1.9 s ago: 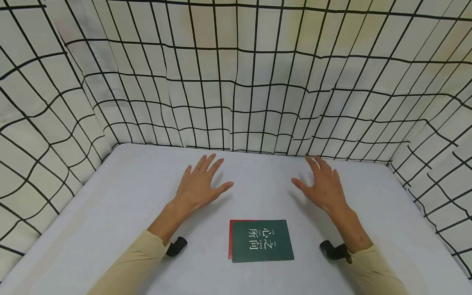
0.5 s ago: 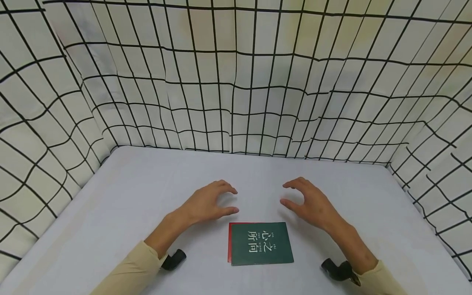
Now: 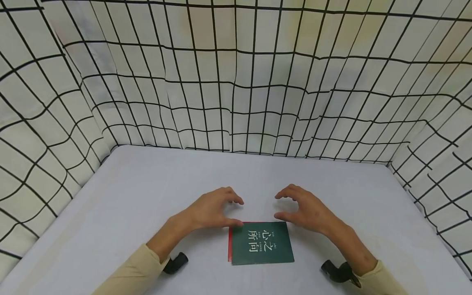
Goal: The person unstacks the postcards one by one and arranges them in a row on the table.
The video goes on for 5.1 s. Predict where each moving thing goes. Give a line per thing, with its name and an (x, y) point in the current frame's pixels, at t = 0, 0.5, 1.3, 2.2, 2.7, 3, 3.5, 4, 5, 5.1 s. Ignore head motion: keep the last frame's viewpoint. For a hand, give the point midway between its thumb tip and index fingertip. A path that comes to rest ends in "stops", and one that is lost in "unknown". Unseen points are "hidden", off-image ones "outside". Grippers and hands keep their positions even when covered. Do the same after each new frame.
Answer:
green postcard with large white characters 心之所向: (262, 243) (262, 243) (262, 243) (262, 243) (262, 241) (261, 237) (260, 224) (256, 209) (246, 191) (246, 190)
left hand: (234, 215) (236, 225) (236, 233) (235, 237) (236, 236) (236, 235) (235, 221) (230, 207) (220, 192) (220, 191)
right hand: (266, 207) (260, 222) (258, 235) (256, 243) (257, 241) (257, 238) (255, 225) (253, 212) (259, 186) (258, 185)

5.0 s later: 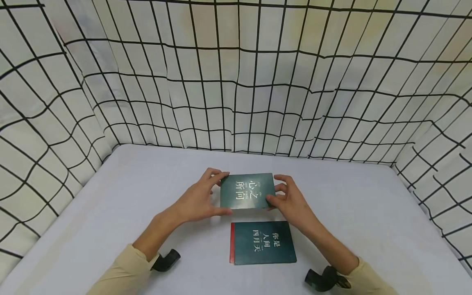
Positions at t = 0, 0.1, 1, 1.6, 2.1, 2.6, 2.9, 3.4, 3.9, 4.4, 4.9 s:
green postcard with large white characters 心之所向: (248, 191) (248, 190) (243, 185) (237, 182) (230, 180) (225, 177) (220, 175) (213, 173) (205, 172) (197, 171) (188, 170)
left hand: (222, 192) (221, 191) (214, 186) (207, 184) (201, 182) (195, 180) (190, 178) (184, 176) (177, 176) (170, 174) (161, 172)
right hand: (261, 186) (261, 186) (257, 182) (251, 185) (246, 184) (241, 182) (236, 181) (229, 179) (221, 177) (213, 178) (203, 179)

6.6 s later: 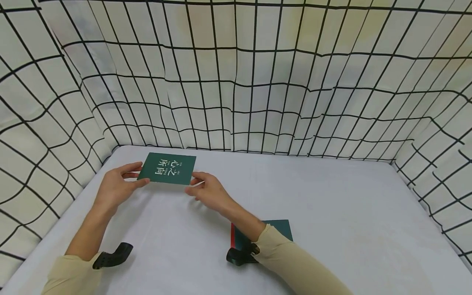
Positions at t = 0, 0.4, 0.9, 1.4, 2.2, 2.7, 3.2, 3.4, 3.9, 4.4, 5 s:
green postcard with large white characters 心之所向: (168, 168) (164, 168) (160, 169) (155, 170) (150, 171) stops
left hand: (137, 172) (135, 172) (130, 172) (126, 173) (124, 179) (127, 182) (126, 181) (127, 181) (136, 178) (149, 179) (170, 180)
right hand: (180, 181) (177, 182) (171, 183) (165, 187) (157, 190) (156, 192) (154, 192) (156, 192) (162, 190) (176, 185) (192, 182)

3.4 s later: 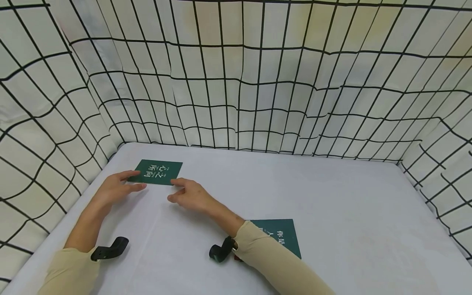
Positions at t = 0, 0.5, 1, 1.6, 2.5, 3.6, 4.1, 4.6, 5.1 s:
left hand: (132, 178) (141, 175) (154, 176) (175, 178) (197, 180) (225, 193) (235, 204) (242, 221) (244, 233)
right hand: (161, 189) (167, 188) (181, 183) (197, 180) (220, 177) (245, 188) (256, 199) (260, 214) (264, 228)

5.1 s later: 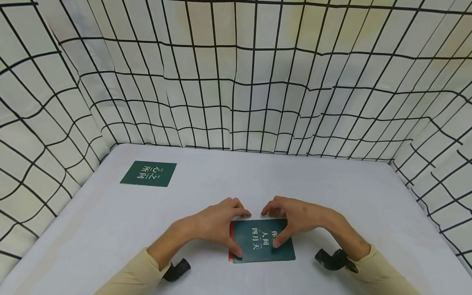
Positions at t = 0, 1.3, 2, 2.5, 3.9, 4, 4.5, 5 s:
teal postcard with white text 你是人间四月天: (263, 240) (263, 236) (263, 236) (260, 223) (248, 191) (247, 191) (245, 187) (242, 184)
left hand: (239, 233) (239, 234) (238, 233) (238, 221) (224, 195) (223, 194) (222, 190) (217, 186)
right hand: (259, 228) (258, 238) (257, 237) (254, 224) (253, 182) (256, 180) stops

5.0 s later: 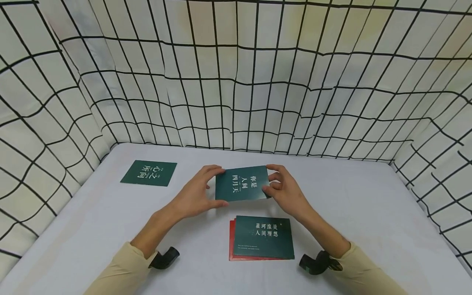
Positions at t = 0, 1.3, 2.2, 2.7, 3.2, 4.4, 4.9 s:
teal postcard with white text 你是人间四月天: (243, 184) (228, 174) (220, 172) (215, 172) (212, 173) (203, 176) (201, 175)
left hand: (217, 186) (198, 177) (191, 177) (186, 178) (182, 179) (175, 181) (173, 180)
right hand: (256, 176) (243, 175) (235, 178) (230, 179) (225, 179) (216, 181) (213, 181)

